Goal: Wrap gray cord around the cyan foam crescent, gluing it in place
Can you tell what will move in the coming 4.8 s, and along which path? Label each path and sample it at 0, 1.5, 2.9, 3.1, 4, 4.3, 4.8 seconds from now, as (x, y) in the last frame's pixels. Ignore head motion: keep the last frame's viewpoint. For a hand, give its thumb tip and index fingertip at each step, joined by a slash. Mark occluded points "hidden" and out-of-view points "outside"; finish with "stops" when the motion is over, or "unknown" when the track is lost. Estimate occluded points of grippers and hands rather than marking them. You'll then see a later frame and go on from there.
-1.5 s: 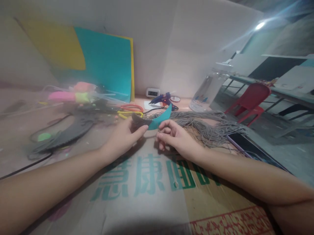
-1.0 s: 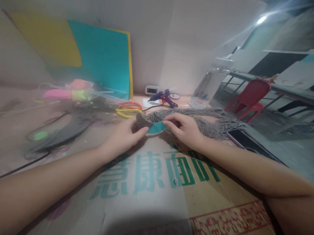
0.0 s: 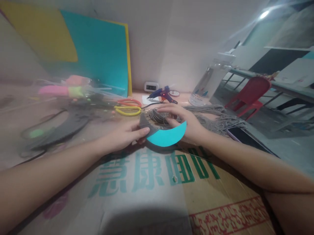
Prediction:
blue hot glue gun: (162, 93) (162, 93) (162, 93) (162, 93) (162, 93) (161, 93) (169, 80)
gray cord: (199, 116) (187, 116) (188, 116) (188, 115) (183, 115) stops
left hand: (150, 130)/(146, 135) (151, 130)/(145, 136) (151, 126)/(144, 135) (150, 126)/(145, 134) (148, 122)/(141, 132) stops
right hand: (166, 121)/(157, 114) (157, 130)/(161, 129) (160, 126)/(163, 132) (163, 121)/(163, 128) (174, 103)/(172, 98) (165, 100)/(166, 98) (165, 91)/(166, 95)

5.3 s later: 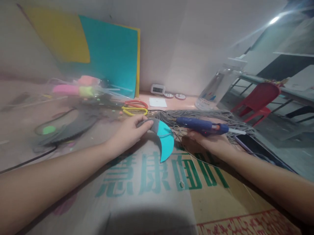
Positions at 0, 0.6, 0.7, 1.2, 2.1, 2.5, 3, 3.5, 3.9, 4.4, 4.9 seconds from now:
cyan foam crescent: (165, 135) (164, 139) (164, 140) (164, 141) stops
blue hot glue gun: (201, 126) (190, 137) (189, 138) (188, 139) (189, 139) (189, 138) (191, 137) (192, 136) (192, 136) (192, 134) (194, 133)
left hand: (153, 122)/(145, 130) (153, 123)/(147, 130) (154, 123)/(147, 130) (154, 124)/(148, 131) (155, 125)/(148, 131) (155, 124)/(148, 131) (155, 125)/(149, 131) (155, 125)/(152, 130) stops
right hand: (188, 132)/(189, 132) (181, 143)/(183, 141) (180, 144)/(180, 139) (179, 146)/(183, 142) (179, 145)/(183, 142) (179, 144)/(182, 141) (180, 143)/(183, 141) (180, 141)/(185, 138) (181, 141)/(187, 139) (182, 139)/(188, 138) (184, 138)/(189, 137)

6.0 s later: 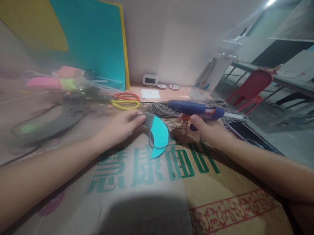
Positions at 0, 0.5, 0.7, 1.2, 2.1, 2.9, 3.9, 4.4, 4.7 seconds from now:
cyan foam crescent: (159, 132) (159, 133) (159, 132) (159, 132) (146, 93) (156, 127) (158, 134) (159, 136) (160, 137)
blue hot glue gun: (196, 110) (170, 76) (163, 81) (162, 86) stops
gray cord: (172, 112) (172, 112) (172, 112) (172, 112) (190, 107) (166, 108) (190, 109) stops
left hand: (146, 117)/(141, 126) (148, 119)/(143, 126) (148, 119)/(143, 126) (148, 118)/(145, 125) (131, 101)/(129, 101) (144, 115)/(139, 122) (147, 120)/(142, 127) (148, 122)/(144, 129) (149, 122)/(144, 129)
right hand: (188, 115)/(182, 119) (169, 84)/(169, 84) (163, 87)/(163, 84) (164, 94)/(168, 92) (152, 126)/(147, 119) (165, 120)/(165, 121) (162, 114)/(161, 114) (160, 116)/(160, 116) (159, 117)/(157, 115)

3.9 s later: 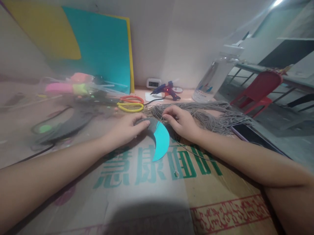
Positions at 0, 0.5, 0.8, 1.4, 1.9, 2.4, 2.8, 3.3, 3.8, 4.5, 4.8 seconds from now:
cyan foam crescent: (161, 135) (162, 137) (163, 138) (155, 137) (154, 138) (153, 138) (152, 138) (156, 139) (155, 133) (163, 135) (164, 136)
left hand: (151, 122)/(146, 128) (151, 124)/(148, 130) (152, 124)/(147, 130) (151, 118)/(144, 124) (151, 118)/(144, 125) (151, 121)/(147, 128) (150, 121)/(145, 128) (152, 123)/(148, 130) (149, 116)/(145, 122) (153, 125)/(148, 131) (154, 126)/(148, 132)
right hand: (164, 116)/(164, 117) (163, 118)/(163, 118) (162, 119)/(160, 117) (160, 121)/(158, 122) (159, 124)/(159, 126) (159, 124)/(160, 126) (161, 121)/(162, 123) (160, 123)/(160, 123) (159, 124)/(161, 129) (164, 117)/(161, 113) (160, 122)/(158, 122)

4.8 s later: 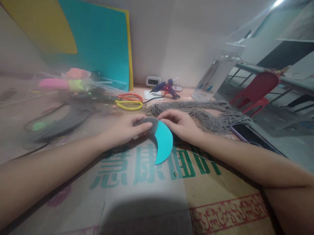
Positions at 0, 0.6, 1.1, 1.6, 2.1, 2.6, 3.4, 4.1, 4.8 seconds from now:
cyan foam crescent: (163, 135) (165, 138) (161, 120) (159, 126) stops
left hand: (153, 125)/(147, 131) (155, 129)/(148, 134) (151, 122)/(146, 126) (154, 125)/(148, 126) (153, 125)/(146, 129) (151, 117)/(151, 124) (147, 110)/(148, 122) (153, 127)/(145, 130) (153, 124)/(146, 131)
right hand: (159, 121)/(157, 120) (158, 122)/(157, 124) (164, 112)/(166, 116) (160, 120)/(163, 128) stops

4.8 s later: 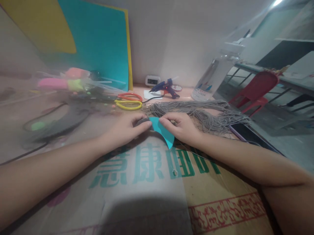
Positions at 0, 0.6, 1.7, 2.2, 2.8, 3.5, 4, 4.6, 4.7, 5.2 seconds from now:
cyan foam crescent: (158, 127) (158, 127) (158, 127) (158, 127) (158, 128) (159, 125) (159, 117) (158, 115) (160, 117) (158, 119)
left hand: (152, 123)/(145, 130) (154, 125)/(145, 130) (152, 121)/(145, 129) (151, 122)/(144, 129) (150, 117)/(139, 129) (152, 123)/(148, 126) (147, 112)/(143, 119) (142, 113)/(147, 110) (143, 117)/(148, 111) (147, 116)/(139, 128)
right hand: (160, 120)/(162, 128) (160, 120)/(161, 128) (159, 120)/(164, 128) (159, 121)/(164, 129) (159, 122)/(164, 129) (160, 119)/(165, 128) (163, 115)/(163, 121) (163, 121)/(165, 117) (166, 121)/(168, 120) (170, 118)/(166, 114)

